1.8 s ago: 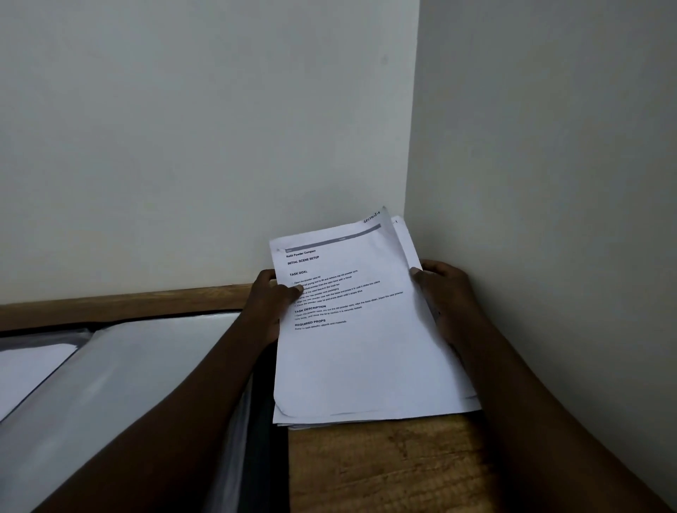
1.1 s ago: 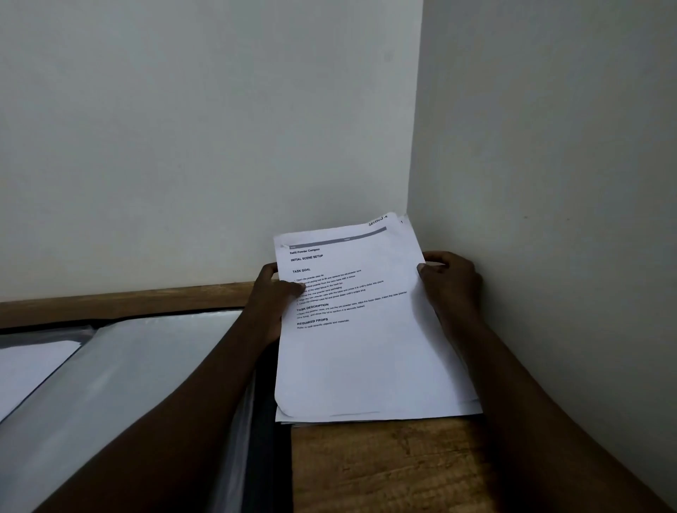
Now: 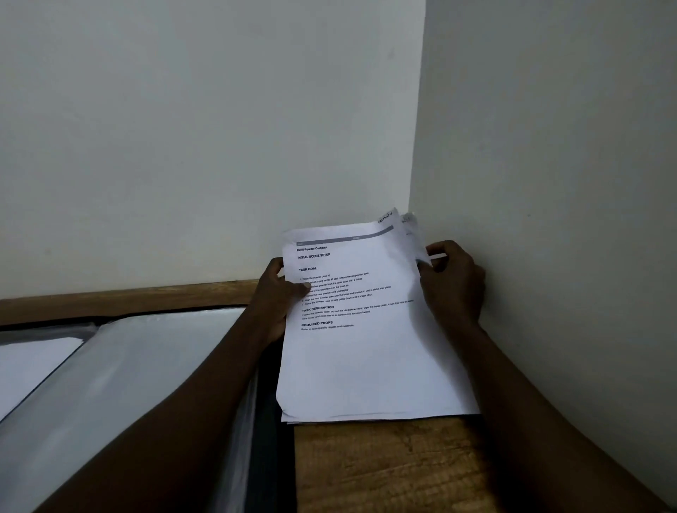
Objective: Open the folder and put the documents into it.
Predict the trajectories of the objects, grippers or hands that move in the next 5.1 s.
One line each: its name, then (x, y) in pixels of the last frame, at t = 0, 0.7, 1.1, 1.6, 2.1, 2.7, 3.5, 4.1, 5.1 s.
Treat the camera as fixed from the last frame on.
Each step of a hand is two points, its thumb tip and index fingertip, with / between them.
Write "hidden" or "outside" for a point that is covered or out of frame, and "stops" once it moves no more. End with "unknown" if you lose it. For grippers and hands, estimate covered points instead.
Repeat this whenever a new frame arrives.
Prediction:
printed sheets with photos and QR code: (368, 320) (368, 324) (365, 324) (368, 329) (368, 333) (378, 352) (379, 334) (342, 271) (299, 349)
left hand: (313, 292)/(305, 265) (311, 277)/(303, 265) (307, 278)/(305, 263) (306, 275)/(309, 271) (310, 283)/(306, 270) (329, 300)/(343, 287) (323, 276)/(321, 261) (241, 228)/(262, 221) (216, 264)/(237, 273)
right hand: (422, 259)/(426, 255) (420, 266)/(428, 246) (413, 252)/(428, 251) (427, 259)/(425, 261) (428, 262)/(427, 267) (430, 275)/(424, 269) (430, 253)/(427, 249) (431, 226)/(429, 231) (337, 282)/(333, 285)

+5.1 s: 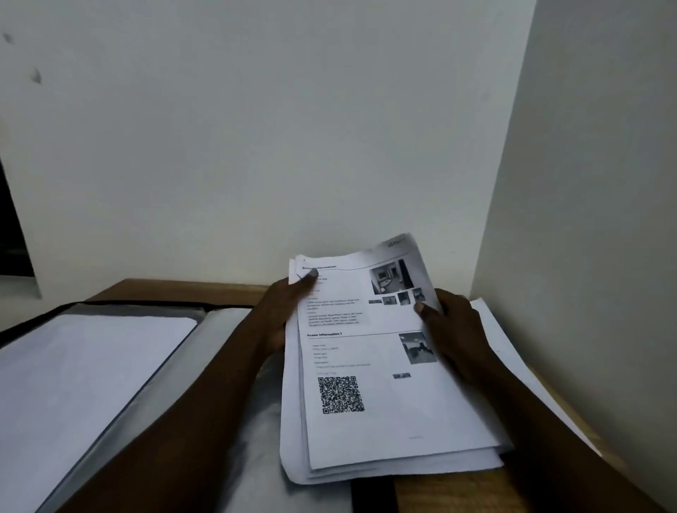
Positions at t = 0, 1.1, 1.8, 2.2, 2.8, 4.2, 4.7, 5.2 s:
printed sheets with photos and QR code: (379, 360) (339, 199) (344, 258) (349, 257) (357, 257) (296, 236) (296, 252) (288, 263)
left hand: (315, 272)/(326, 282) (278, 200)/(281, 193) (256, 259)/(259, 264) unknown
right hand: (420, 303)/(416, 305) (378, 220)/(382, 205) (371, 265)/(374, 266) unknown

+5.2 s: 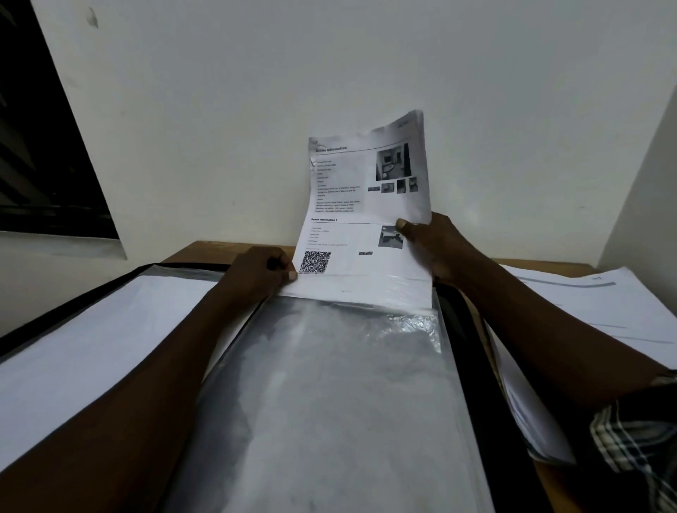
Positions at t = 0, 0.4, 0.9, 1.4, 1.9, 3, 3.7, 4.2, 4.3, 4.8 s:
printed sheets with photos and QR code: (365, 222) (362, 234) (355, 232) (353, 270) (359, 312) (349, 388) (326, 407) (248, 336) (143, 344) (68, 384)
left hand: (294, 275)/(290, 277) (320, 275)/(311, 275) (418, 282)/(407, 279) (423, 279)/(407, 274) (372, 283)/(362, 276) (368, 274)/(366, 278) (334, 288)/(314, 244) (225, 203)/(259, 241) unknown
right hand: (398, 223)/(398, 222) (391, 241)/(392, 240) (387, 220)/(391, 219) (399, 240)/(395, 247) (401, 255)/(404, 257) (374, 264)/(384, 291) (392, 326)/(377, 317) (361, 146)/(294, 242) (273, 134)/(222, 224) (108, 358)/(138, 321)

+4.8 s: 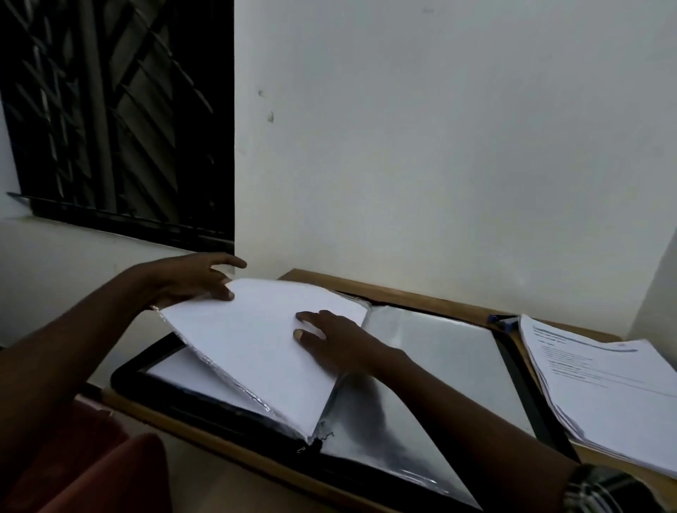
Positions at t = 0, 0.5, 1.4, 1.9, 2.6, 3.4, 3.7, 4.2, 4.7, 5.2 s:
printed sheets with photos and QR code: (270, 344) (282, 360) (300, 332) stops
stack of printed text sheets: (603, 389) (603, 389) (603, 389) (628, 404) (622, 406) (626, 329) outside (634, 273) (493, 297) (501, 294)
left hand: (224, 304)/(242, 277) (306, 315)/(298, 295) (527, 321)/(510, 316) (556, 342)/(556, 337) (560, 353)/(563, 345) (568, 289)/(565, 278) (622, 265)/(617, 249) (561, 282)/(562, 267) (457, 293)/(451, 292) (420, 319)/(418, 317)
right hand: (295, 332)/(297, 315) (300, 338)/(301, 325) (575, 343)/(574, 331) (612, 366)/(607, 357) (616, 364)/(613, 355) (675, 303)/(671, 299) outside outside/(673, 274) (518, 297)/(508, 299) (518, 299)/(511, 317)

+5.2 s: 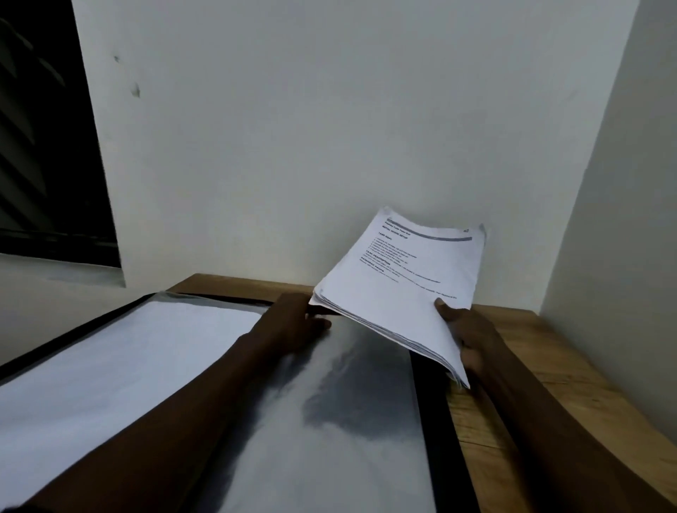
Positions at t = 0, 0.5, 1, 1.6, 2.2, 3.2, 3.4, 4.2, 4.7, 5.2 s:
stack of printed text sheets: (407, 286) (403, 292) (419, 220) (353, 198) (369, 244) (350, 282) (347, 291) (350, 293) (348, 332) (338, 366)
left hand: (324, 323)/(324, 320) (319, 320)/(313, 319) (331, 325)/(337, 320) (340, 324)/(346, 321) (305, 312)/(300, 315) (297, 300)/(289, 307) (297, 304)/(286, 306) (363, 330)/(358, 324) (362, 317)/(357, 312) (361, 320)/(358, 315)
right hand: (424, 289)/(425, 307) (428, 303)/(426, 308) (440, 237)/(444, 241) (369, 213)/(382, 212) (393, 257)/(396, 250) (376, 276)/(379, 270) (375, 286)/(379, 284) (379, 294)/(383, 294) (382, 281)/(384, 291) (376, 295)/(378, 282)

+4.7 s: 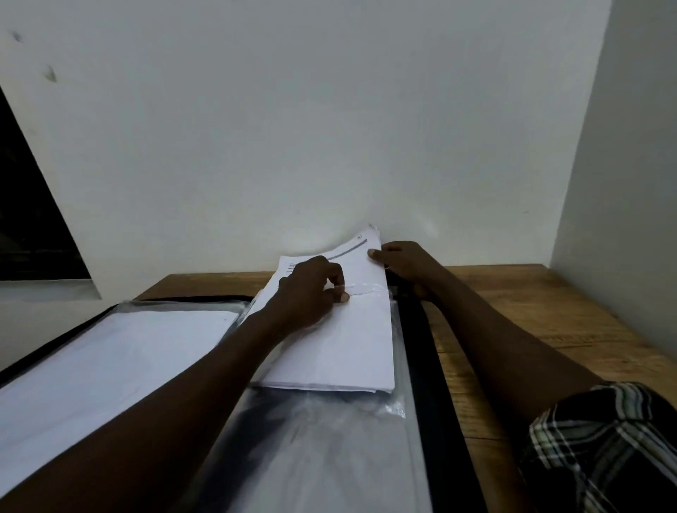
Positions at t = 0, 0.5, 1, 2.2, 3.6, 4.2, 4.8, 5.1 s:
stack of printed text sheets: (333, 317) (327, 356) (316, 394) (291, 428) (49, 439) (48, 446) (62, 400) (73, 379)
black zip folder with plastic sleeves: (196, 397) (196, 397) (196, 397) (196, 397) (230, 408) (241, 413) (233, 410) (216, 418)
left hand: (347, 298)/(338, 295) (346, 302)/(340, 298) (343, 297)/(338, 292) (276, 310)/(264, 271) outside outside outside outside
right hand: (366, 255)/(371, 265) (361, 271)/(363, 256) (357, 279)/(365, 295) (336, 287)/(352, 292) outside/(56, 393) outside/(64, 396) outside/(65, 295) outside/(18, 192)

